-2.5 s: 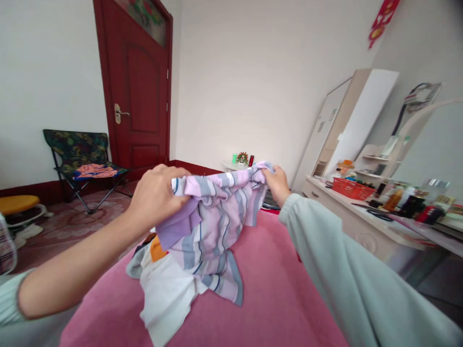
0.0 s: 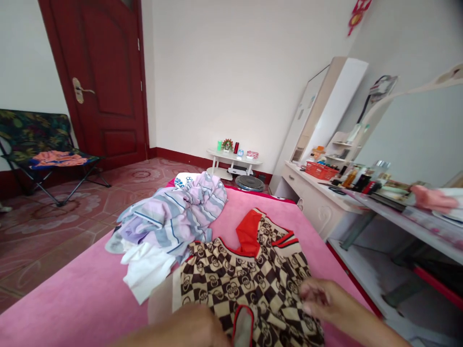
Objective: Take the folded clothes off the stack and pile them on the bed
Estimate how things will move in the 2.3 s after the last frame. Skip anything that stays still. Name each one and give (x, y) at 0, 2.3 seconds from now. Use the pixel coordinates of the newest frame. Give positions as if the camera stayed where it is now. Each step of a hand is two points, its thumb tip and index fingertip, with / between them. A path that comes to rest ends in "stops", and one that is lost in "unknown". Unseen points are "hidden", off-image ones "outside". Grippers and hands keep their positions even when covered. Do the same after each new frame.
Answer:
brown checkered garment with red trim: (245, 284) (187, 203)
left hand: outside (174, 211)/(175, 199)
right hand: (303, 302)/(302, 297) (191, 201)/(192, 196)

